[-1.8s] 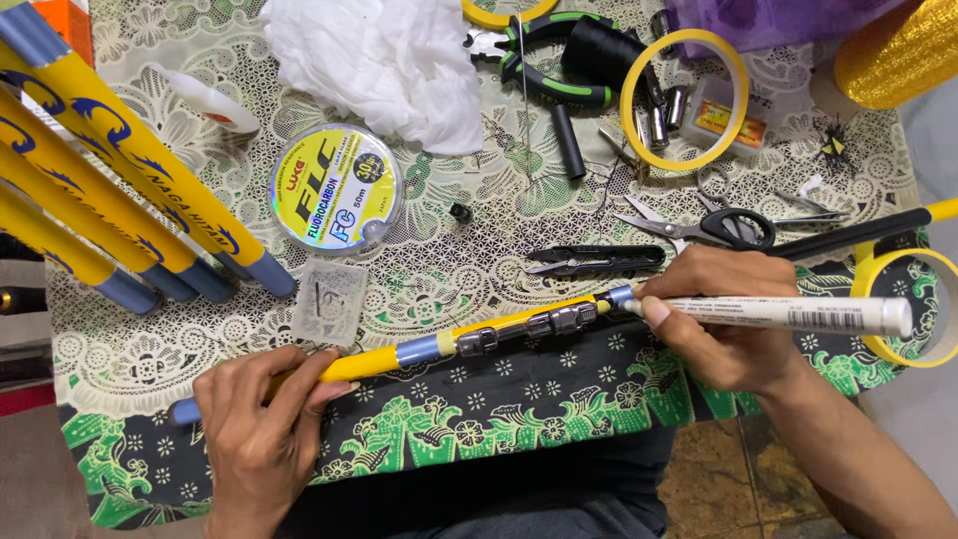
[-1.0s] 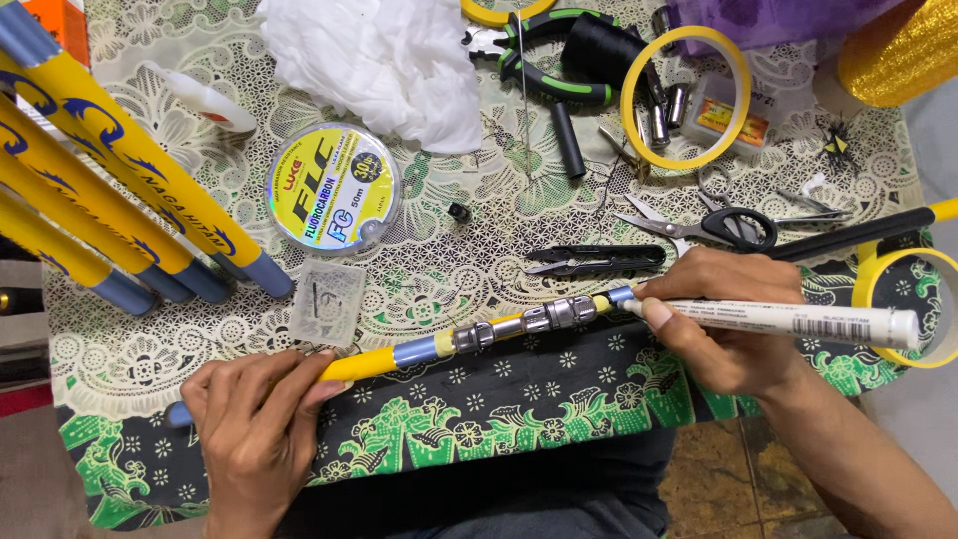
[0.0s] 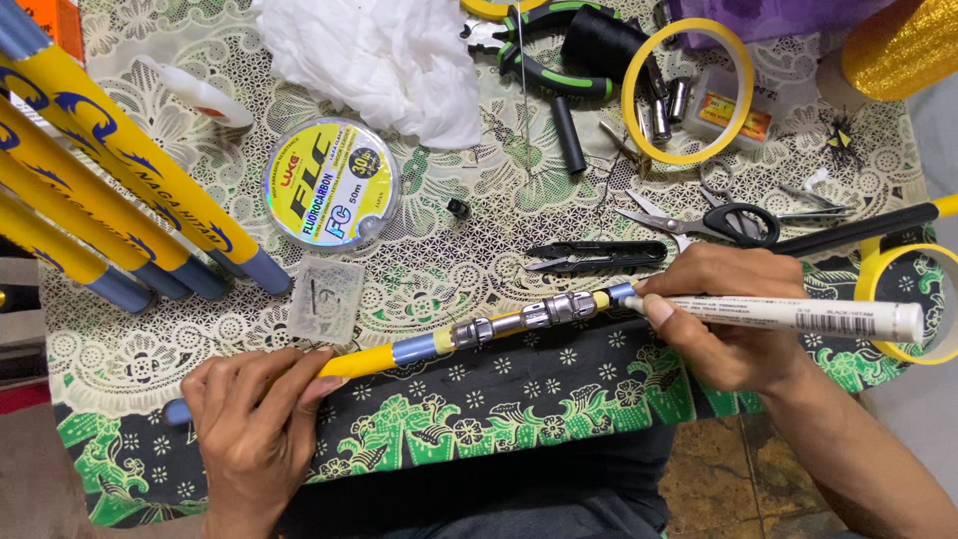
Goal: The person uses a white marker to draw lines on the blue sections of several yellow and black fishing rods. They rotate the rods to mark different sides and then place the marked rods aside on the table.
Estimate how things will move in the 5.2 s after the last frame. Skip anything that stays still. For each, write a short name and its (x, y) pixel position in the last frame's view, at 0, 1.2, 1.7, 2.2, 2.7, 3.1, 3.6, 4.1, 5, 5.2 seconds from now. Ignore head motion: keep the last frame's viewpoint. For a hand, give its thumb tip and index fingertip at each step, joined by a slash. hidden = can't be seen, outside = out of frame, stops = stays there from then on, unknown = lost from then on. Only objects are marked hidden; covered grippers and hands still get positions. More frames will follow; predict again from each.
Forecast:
left hand: (331, 373)/(327, 350) (345, 380)/(326, 357) stops

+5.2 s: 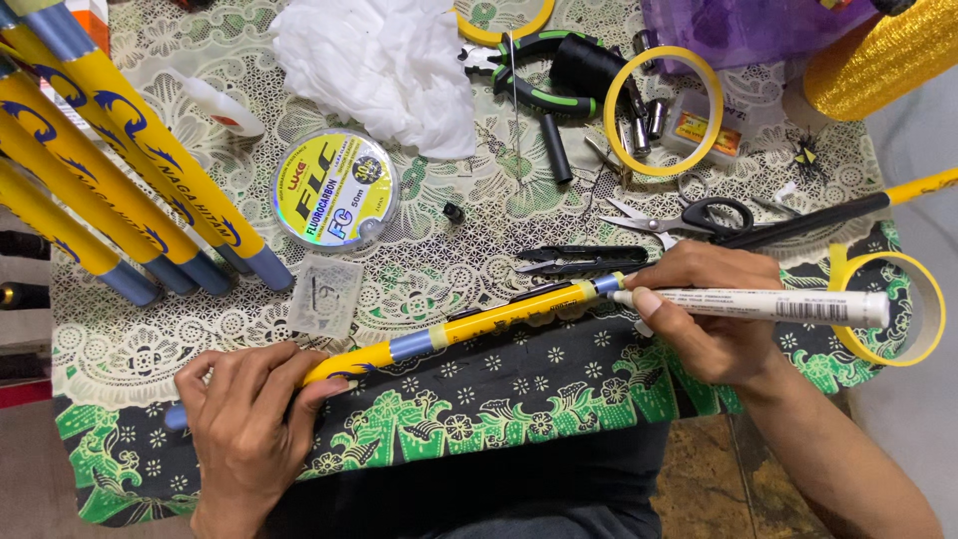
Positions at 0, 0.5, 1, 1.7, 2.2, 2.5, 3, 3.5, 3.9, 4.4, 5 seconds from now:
yellow and black fishing rod with metal reel seat: (548, 299) (551, 306) (550, 309) (569, 324) (568, 317) stops
white marker pen: (748, 304) (760, 298) (756, 296) (788, 317) (769, 318) (767, 321) (770, 324) stops
left hand: (343, 377)/(317, 352) (337, 387)/(313, 360) (346, 382)/(319, 350) (353, 381)/(331, 353) (364, 365)/(339, 338) (365, 364)/(337, 339) (367, 365)/(340, 339) (367, 365)/(340, 342) stops
right hand: (640, 289)/(628, 288) (650, 289)/(632, 276) (646, 288)/(633, 284) (682, 304)/(665, 293) (662, 298)/(653, 298) (657, 298)/(650, 298) (663, 303)/(650, 302) stops

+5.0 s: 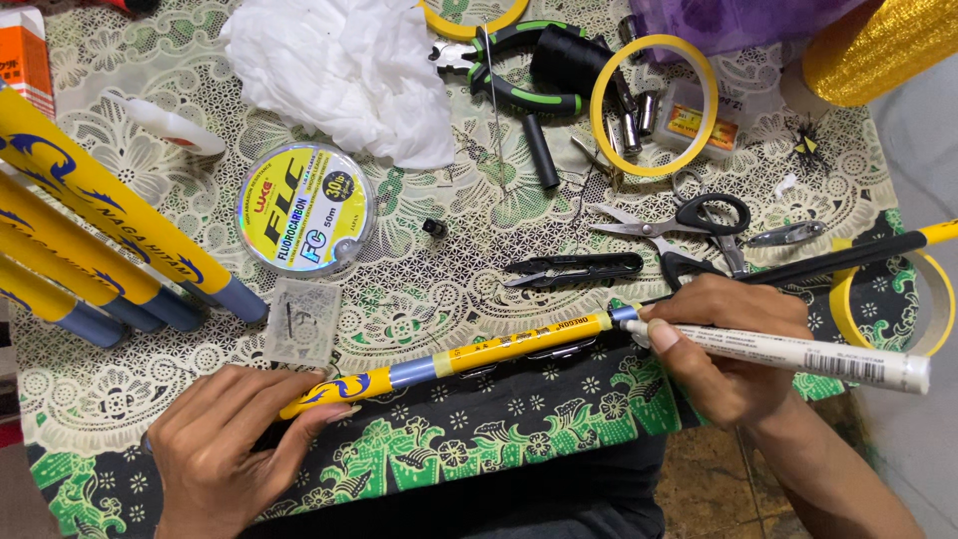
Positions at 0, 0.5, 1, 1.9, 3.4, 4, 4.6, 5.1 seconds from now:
white marker pen: (777, 352) (777, 351) (772, 349) (755, 356) (772, 350) (767, 352) (766, 348) (794, 337)
left hand: (346, 400)/(318, 385) (348, 403)/(319, 388) (346, 403)/(316, 386) (348, 404)/(319, 386) (345, 402)/(319, 386) (344, 402)/(316, 388) (344, 412)/(319, 392) (341, 430)/(321, 391)
right hand: (660, 325)/(646, 321) (660, 323)/(646, 319) (652, 327)/(636, 321) (640, 333)/(635, 338) (652, 320)/(643, 325) (654, 329)/(643, 330) (651, 323)/(640, 325) (674, 319)/(659, 316)

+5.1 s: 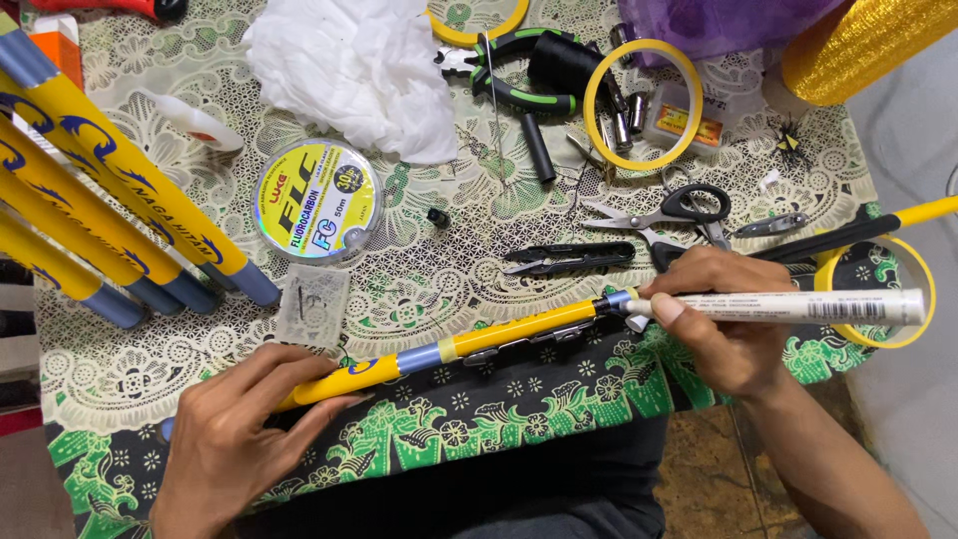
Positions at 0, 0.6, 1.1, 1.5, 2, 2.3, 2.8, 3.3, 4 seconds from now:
white marker pen: (772, 307) (757, 310) (749, 317) (750, 312) (750, 309) (751, 309) (752, 309) (749, 308) (742, 309)
right hand: (663, 294)/(650, 293) (650, 298)/(639, 299) (642, 304)/(632, 303) (645, 300)/(634, 301) (642, 301)/(633, 305) (645, 296)/(636, 301) (645, 298)/(639, 308) (642, 298)/(632, 299) (637, 295)/(629, 299)

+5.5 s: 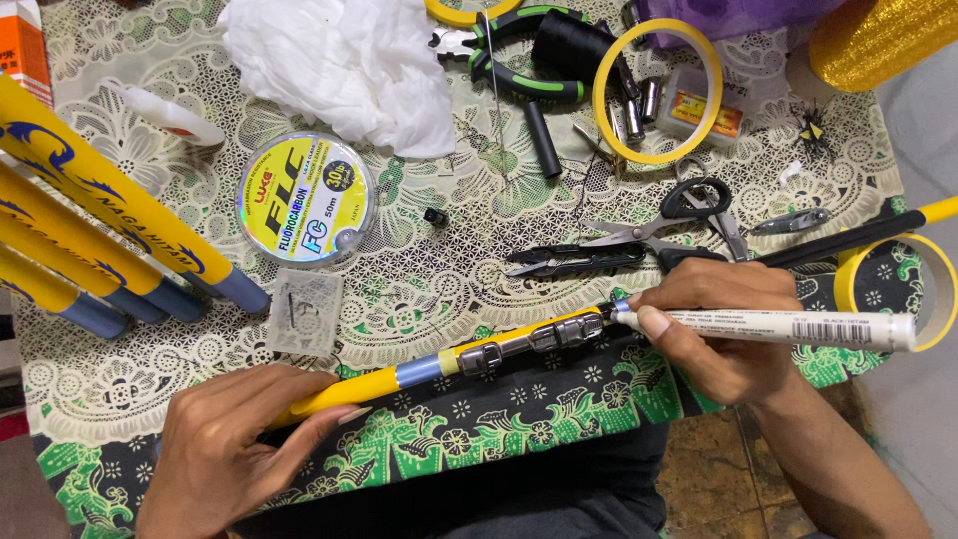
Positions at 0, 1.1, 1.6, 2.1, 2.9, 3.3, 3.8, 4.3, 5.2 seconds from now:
white marker pen: (763, 326) (773, 325) (770, 324) (797, 337) (766, 337) (782, 335) (770, 337) (770, 336) (776, 328)
right hand: (648, 309)/(641, 317) (656, 310)/(650, 319) (652, 311)/(646, 320) (678, 320)/(662, 315) (650, 321)/(642, 325) (668, 315)/(650, 315) (654, 314)/(643, 314) (654, 312)/(641, 313) (660, 314)/(650, 320)

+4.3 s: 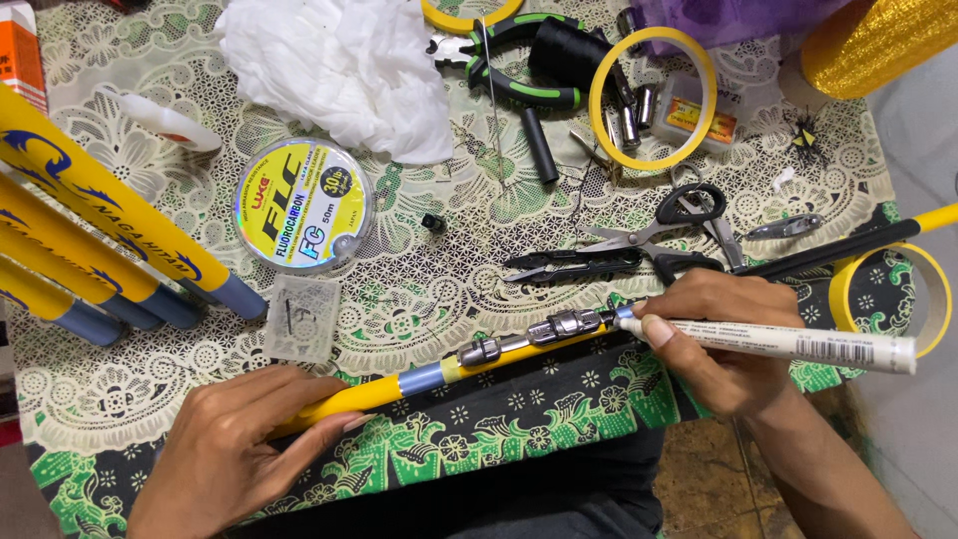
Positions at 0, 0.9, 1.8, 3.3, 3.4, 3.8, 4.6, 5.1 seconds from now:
white marker pen: (766, 341) (772, 333) (772, 337) (761, 343) (760, 346) (762, 344) (788, 336) (779, 342)
right hand: (652, 317)/(639, 318) (658, 319)/(648, 326) (656, 318)/(647, 323) (647, 326)/(642, 334) (644, 325)/(637, 329) (648, 325)/(637, 330) (672, 320)/(652, 310) (663, 319)/(644, 314)

